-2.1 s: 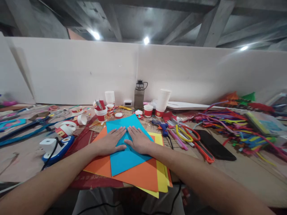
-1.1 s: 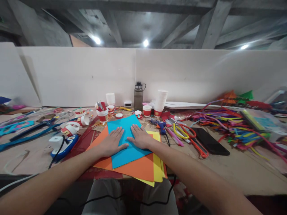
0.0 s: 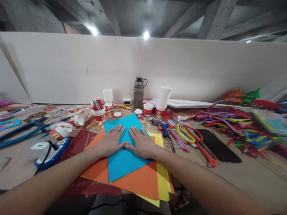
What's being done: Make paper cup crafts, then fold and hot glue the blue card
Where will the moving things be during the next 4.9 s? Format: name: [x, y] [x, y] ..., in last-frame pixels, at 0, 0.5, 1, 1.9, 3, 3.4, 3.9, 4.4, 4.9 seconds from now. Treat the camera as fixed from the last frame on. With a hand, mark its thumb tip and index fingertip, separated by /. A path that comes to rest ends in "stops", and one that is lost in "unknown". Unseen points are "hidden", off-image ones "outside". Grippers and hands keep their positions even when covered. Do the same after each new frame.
left hand: [128, 143]/[124, 128] [114, 129]/[108, 123] [115, 135]/[110, 128] [110, 124]/[103, 116] [119, 133]/[120, 129] [115, 127]/[111, 120] [126, 147]/[125, 130] [127, 144]/[124, 128] [127, 148]/[127, 132]
right hand: [125, 146]/[128, 131] [135, 132]/[141, 120] [136, 129]/[140, 117] [141, 125]/[140, 123] [143, 125]/[144, 119] [135, 129]/[133, 127] [125, 150]/[126, 134] [130, 139]/[136, 124] [132, 143]/[136, 129]

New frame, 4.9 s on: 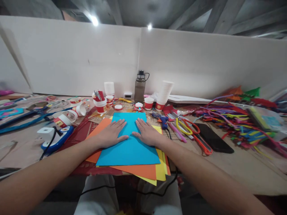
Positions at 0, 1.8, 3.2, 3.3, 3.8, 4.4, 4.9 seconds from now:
blue card sheet: [129, 139] [129, 139] [128, 136] [130, 132] [133, 129] [126, 129] [128, 129]
left hand: [127, 137]/[127, 123] [129, 118]/[127, 114] [127, 110]/[126, 109] [127, 108]/[127, 107] [129, 118]/[128, 116] [124, 129]/[125, 125] [124, 129]/[126, 125]
right hand: [133, 133]/[137, 121] [131, 133]/[133, 121] [133, 130]/[134, 120] [133, 129]/[134, 120] [135, 134]/[133, 123] [137, 152]/[131, 136] [133, 148]/[131, 144]

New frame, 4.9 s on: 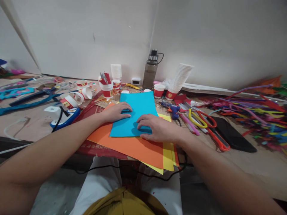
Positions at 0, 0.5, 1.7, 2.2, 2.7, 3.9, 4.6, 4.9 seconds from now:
blue card sheet: [136, 115] [136, 109] [141, 110] [137, 106] hidden [134, 103] [132, 100] [131, 101]
blue hot glue gun: [173, 109] [173, 109] [174, 105] [187, 81] [151, 105] [159, 108] [137, 109] [128, 110]
left hand: [131, 116]/[133, 112] [120, 97]/[129, 108] [125, 120]/[127, 117] [126, 111]/[123, 107] unknown
right hand: [140, 136]/[138, 131] [147, 117]/[147, 119] [175, 109]/[176, 109] [182, 97]/[185, 89] [156, 117]/[151, 108] [162, 115]/[158, 108] [139, 116]/[140, 112] [129, 118]/[129, 112]

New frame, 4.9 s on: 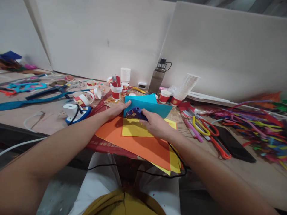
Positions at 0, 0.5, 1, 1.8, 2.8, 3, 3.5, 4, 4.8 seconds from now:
blue card sheet: [144, 106] [144, 107] [144, 107] [145, 108] [145, 107] [145, 106] [146, 106] [145, 107] [146, 120]
blue hot glue gun: [138, 113] [158, 114] [174, 116] [174, 116] [135, 114] [135, 113] [135, 114] [148, 115] [171, 109]
left hand: [131, 101]/[134, 109] [132, 102]/[130, 112] [131, 102]/[128, 111] [132, 103]/[129, 111] [131, 100]/[133, 110] [131, 101]/[132, 110] [131, 101]/[133, 109] [130, 99]/[135, 105] [140, 126]/[148, 121]
right hand: [139, 120]/[139, 115] [160, 121]/[160, 118] [176, 123]/[174, 117] [177, 123]/[176, 121] [138, 121]/[139, 118] [138, 121]/[139, 118] [137, 121]/[137, 117] [150, 123]/[148, 120] [174, 114]/[173, 107]

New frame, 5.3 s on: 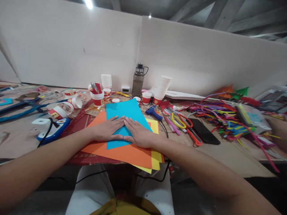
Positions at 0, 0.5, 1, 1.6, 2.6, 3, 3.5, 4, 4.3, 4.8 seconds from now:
white glue stick: hidden hidden hidden hidden hidden [163, 106] [163, 101] [174, 100] [182, 105] [156, 110]
left hand: [122, 139]/[129, 122] [122, 140]/[129, 121] [124, 138]/[129, 121] [126, 123]/[129, 122] [126, 126]/[128, 126] [126, 126]/[128, 126] [126, 126]/[128, 126] [126, 125]/[128, 126] [127, 125]/[128, 126] [130, 117]/[130, 120]
right hand: [125, 137]/[125, 122] [138, 137]/[139, 123] [153, 121]/[150, 121] [172, 111]/[172, 113] [165, 112]/[167, 111] [163, 112]/[168, 111] [164, 107]/[164, 107] [174, 98]/[175, 95] [177, 103]/[176, 103] [154, 114]/[150, 106]

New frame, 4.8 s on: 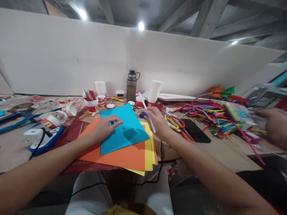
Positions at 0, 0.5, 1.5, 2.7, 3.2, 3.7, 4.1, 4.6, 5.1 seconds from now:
blue hot glue gun: [143, 115] [143, 111] [144, 107] [141, 109] [138, 110] [150, 102] [151, 103] [150, 103] [148, 103]
white glue stick: [147, 112] [121, 107] [112, 104] [114, 116] [117, 123] hidden hidden hidden hidden
left hand: [122, 121]/[123, 124] [119, 100]/[124, 104] [117, 102]/[120, 103] [128, 113]/[130, 112] [129, 117]/[133, 116] [133, 122]/[132, 114] [130, 146]/[134, 136] [128, 144]/[131, 141] [123, 115]/[123, 110]
right hand: [145, 116]/[141, 109] [138, 116]/[135, 111] [144, 114]/[147, 107] [142, 115]/[144, 110] [139, 116]/[142, 110] [148, 108]/[149, 106] [150, 107]/[149, 105] [149, 108]/[147, 108] [148, 109]/[147, 109]

